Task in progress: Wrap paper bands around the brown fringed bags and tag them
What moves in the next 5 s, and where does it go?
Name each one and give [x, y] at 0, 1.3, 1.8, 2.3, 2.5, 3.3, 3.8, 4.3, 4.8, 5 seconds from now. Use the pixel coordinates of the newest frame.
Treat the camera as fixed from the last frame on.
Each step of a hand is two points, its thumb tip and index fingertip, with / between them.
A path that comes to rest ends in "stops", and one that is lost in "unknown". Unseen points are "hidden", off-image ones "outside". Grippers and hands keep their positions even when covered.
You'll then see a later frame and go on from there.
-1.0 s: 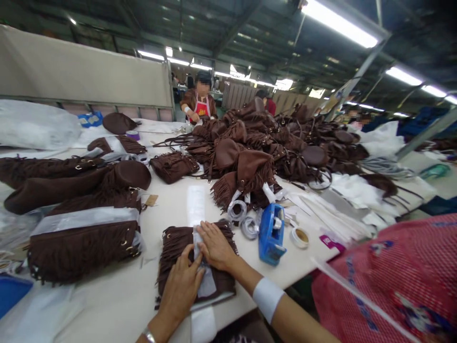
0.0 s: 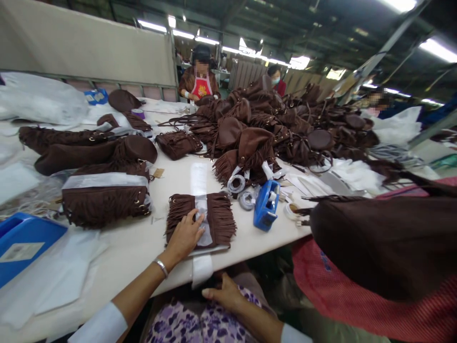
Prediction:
white paper band: hidden [209, 290] [209, 290] [209, 290] [209, 290] [207, 234] [199, 250] [198, 222] stops
left hand: [202, 229]/[204, 217] [202, 229]/[205, 216] [201, 228]/[206, 214] [200, 226]/[206, 211] [200, 226]/[207, 212] [193, 226]/[205, 208] [196, 213]/[203, 206] [195, 203]/[199, 212] [198, 210]/[202, 204] [196, 212]/[200, 199]

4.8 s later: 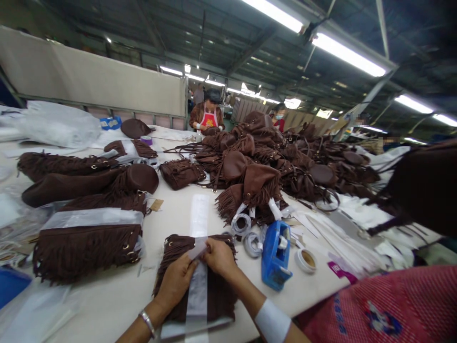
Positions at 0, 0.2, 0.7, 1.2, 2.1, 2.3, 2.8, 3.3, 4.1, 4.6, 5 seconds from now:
left hand: [198, 261]/[202, 252] [194, 264]/[200, 245] [200, 279]/[202, 275] [200, 279]/[199, 281] [201, 278]/[203, 274] [200, 277]/[203, 273] [191, 280]/[202, 264] [190, 275]/[201, 258] [186, 273]/[195, 247] [187, 276]/[201, 263] [189, 277]/[200, 267]
right hand: [204, 254]/[204, 251] [204, 252]/[204, 251] [206, 253]/[205, 252] [209, 251]/[204, 251] [208, 249]/[201, 246] [207, 270]/[199, 266] [204, 289]/[199, 284] [200, 291]/[200, 290] [200, 295]/[199, 292] [201, 294]/[198, 297] [211, 296]/[197, 295]

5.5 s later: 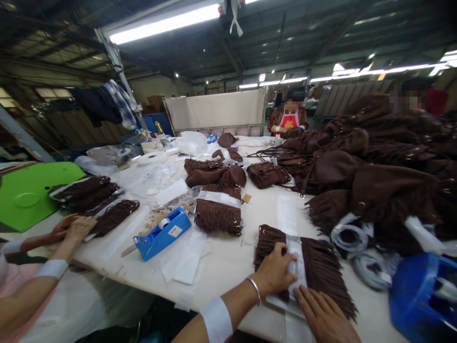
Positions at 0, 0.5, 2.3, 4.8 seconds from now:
left hand: [295, 280]/[298, 259] [297, 282]/[298, 275] [294, 291]/[301, 286] [291, 291]/[299, 284]
right hand: [315, 319]/[294, 294] [314, 318]/[295, 296] outside [350, 330]/[357, 339]

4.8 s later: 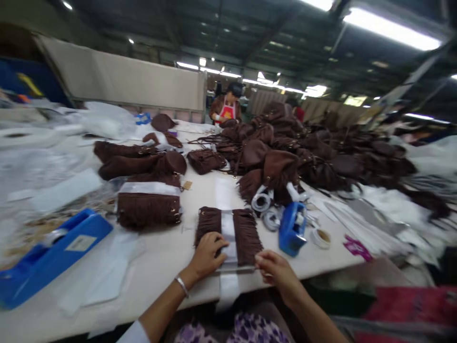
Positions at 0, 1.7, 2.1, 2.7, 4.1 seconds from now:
left hand: [227, 255]/[234, 247] [229, 251]/[229, 247] [231, 252]/[229, 247] [229, 251]/[232, 247] [230, 257]/[226, 232]

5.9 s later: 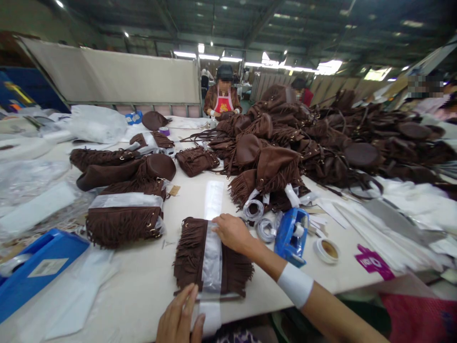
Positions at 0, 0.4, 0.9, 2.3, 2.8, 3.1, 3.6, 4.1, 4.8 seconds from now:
right hand: [215, 230]/[216, 225] [221, 255]/[221, 258] [212, 260]/[220, 263] [210, 278]/[222, 273] [210, 275]/[221, 272] [210, 281]/[222, 277] [212, 281]/[225, 280] [214, 283]/[222, 279] [215, 285]/[221, 281]

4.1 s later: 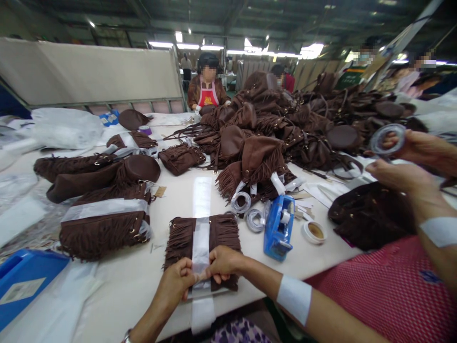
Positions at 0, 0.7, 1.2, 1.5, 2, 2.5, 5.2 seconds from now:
brown fringed bag: [202, 252] [202, 252] [202, 252] [202, 252] [202, 252] [202, 252] [134, 239]
white paper band: [201, 252] [201, 253] [200, 250] [200, 250] [200, 250] [200, 250] [107, 243]
left hand: [203, 273]/[196, 274] [204, 274]/[199, 272] [194, 265]/[193, 250] [207, 261]/[195, 243] [208, 261]/[199, 245] [205, 264]/[199, 243] [59, 272]/[97, 253]
right hand: [204, 280]/[211, 275] [206, 281]/[211, 277] [207, 222]/[206, 217] [192, 228]/[192, 211] [187, 224]/[188, 210] [180, 216]/[185, 214] [120, 211]/[131, 209]

